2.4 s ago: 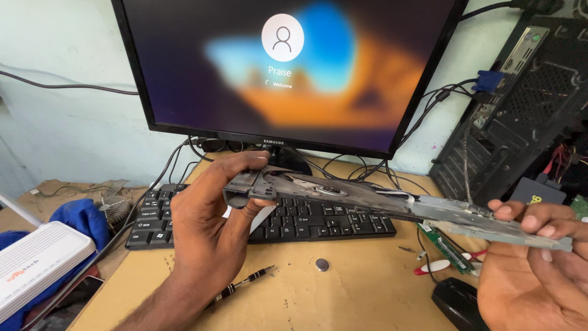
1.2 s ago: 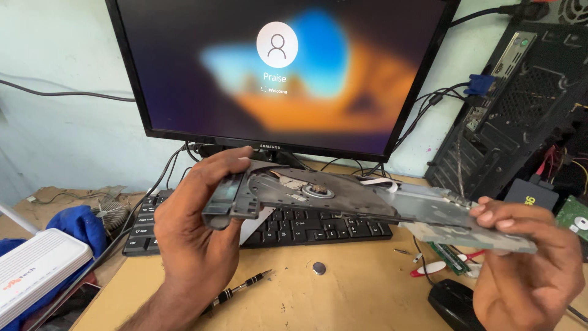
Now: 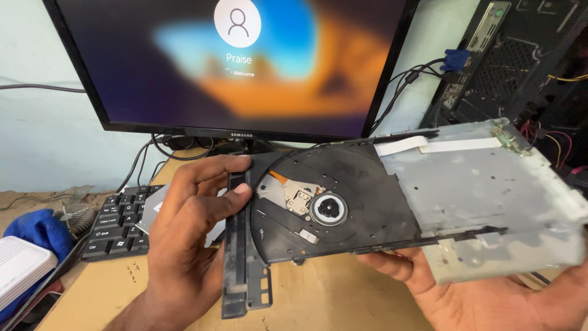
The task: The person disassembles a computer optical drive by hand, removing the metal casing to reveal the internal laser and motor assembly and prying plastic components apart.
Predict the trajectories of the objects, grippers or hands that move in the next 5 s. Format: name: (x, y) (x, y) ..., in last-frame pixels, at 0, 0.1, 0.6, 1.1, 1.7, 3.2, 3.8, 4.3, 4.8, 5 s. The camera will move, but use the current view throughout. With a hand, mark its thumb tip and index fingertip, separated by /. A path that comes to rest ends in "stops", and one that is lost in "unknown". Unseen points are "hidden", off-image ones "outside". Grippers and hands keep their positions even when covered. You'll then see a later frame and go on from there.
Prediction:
opened optical drive with black tray and silver casing: (400, 196) (394, 196) (390, 190) (391, 189) (392, 189) (390, 188) (397, 190) (395, 190) (371, 199) (371, 200)
left hand: (264, 221)/(244, 196) (257, 214)/(245, 194) (264, 221)/(253, 203) (262, 222)/(249, 207) (259, 214)/(245, 203) (260, 213)/(245, 200) (265, 222)/(250, 203) (226, 213)/(246, 165) (254, 199)/(250, 161) (261, 206)/(267, 185)
right hand: (553, 235)/(427, 168) (533, 239)/(429, 170) (458, 215)/(428, 174) (454, 217)/(418, 180) (467, 216)/(433, 175) (465, 221)/(435, 172) (461, 225)/(429, 175) (457, 221)/(419, 183) (433, 233)/(420, 186) (439, 229)/(429, 185)

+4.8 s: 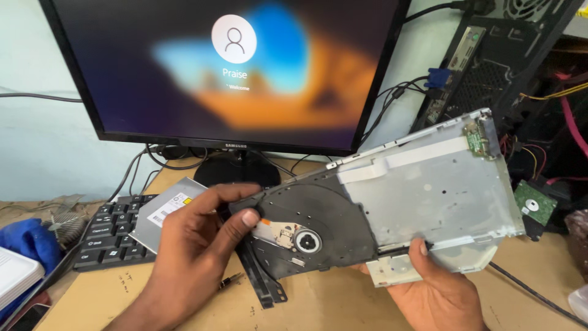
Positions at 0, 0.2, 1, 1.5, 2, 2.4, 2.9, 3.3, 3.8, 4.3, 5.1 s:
opened optical drive with black tray and silver casing: (358, 211) (359, 212) (356, 211) (330, 228) (328, 234) (331, 235) (322, 254) (312, 289) (312, 288) (311, 288) (331, 268)
left hand: (248, 211)/(245, 175) (254, 218)/(260, 198) (252, 220)/(264, 195) (260, 220)/(262, 191) (255, 225)/(273, 209) (257, 229)/(274, 212) (264, 232)/(274, 230) (268, 237)/(277, 246) (269, 237)/(275, 252) (269, 236)/(276, 248) (278, 257)/(290, 235)
right hand: (416, 244)/(405, 199) (423, 239)/(414, 197) (419, 232)/(409, 195) (399, 240)/(384, 202) (397, 241)/(383, 209) (393, 241)/(379, 210) (393, 247)/(386, 213) (395, 251)/(382, 217) (396, 250)/(380, 218) (394, 246)/(375, 217) (424, 224)/(376, 206)

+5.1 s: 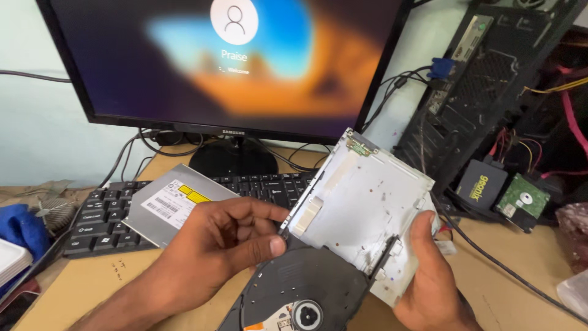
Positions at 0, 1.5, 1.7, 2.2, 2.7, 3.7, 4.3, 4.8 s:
opened optical drive with black tray and silver casing: (333, 257) (318, 288) (315, 291) (313, 293) (313, 290) (311, 287) (360, 256) (383, 206)
left hand: (280, 245)/(292, 222) (345, 272)/(367, 253) (340, 272)/(364, 251) (347, 267)/(362, 255) (348, 263)/(357, 248) (350, 255)/(350, 241) (340, 222)/(314, 187) (333, 223)/(347, 224)
right hand: (429, 213)/(378, 195) (391, 222)/(342, 221) (387, 225)/(338, 224) (384, 225)/(334, 228) (382, 222)/(342, 225) (383, 227)/(340, 221) (459, 207)/(407, 181) (520, 205)/(431, 165)

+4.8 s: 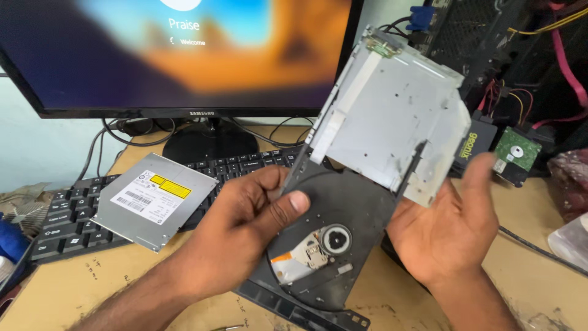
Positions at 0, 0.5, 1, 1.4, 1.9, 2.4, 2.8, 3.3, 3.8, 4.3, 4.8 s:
opened optical drive with black tray and silver casing: (356, 176) (347, 164) (357, 169) (377, 160) (371, 163) (352, 175) (342, 179) (339, 181) (337, 182) (345, 178) (344, 180)
left hand: (301, 199)/(320, 198) (295, 189)/(314, 183) (312, 213)/(324, 190) (317, 219)/(320, 194) (335, 261)/(331, 191) (330, 242)/(321, 188) (334, 243)/(316, 194) (338, 243)/(316, 197) (335, 241)/(318, 200) (329, 270)/(323, 190) (334, 269)/(321, 193)
right hand: (501, 159)/(408, 126) (398, 183)/(361, 171) (415, 178)/(394, 155) (437, 168)/(396, 154) (433, 172)/(398, 155) (410, 180)/(381, 165) (404, 183)/(380, 165) (401, 185)/(373, 169) (398, 185)/(369, 167) (406, 179)/(384, 162) (403, 182)/(374, 166)

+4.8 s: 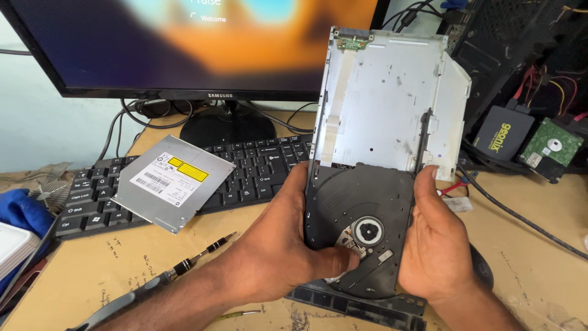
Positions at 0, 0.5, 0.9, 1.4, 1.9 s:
left hand: (356, 259)/(343, 179) (356, 264)/(342, 178) (351, 244)/(347, 185) (351, 242)/(345, 191) (350, 244)/(344, 194)
right hand: (432, 170)/(399, 153) (434, 168)/(397, 153) (435, 169)/(403, 155) (428, 173)/(383, 156) (430, 177)/(397, 155)

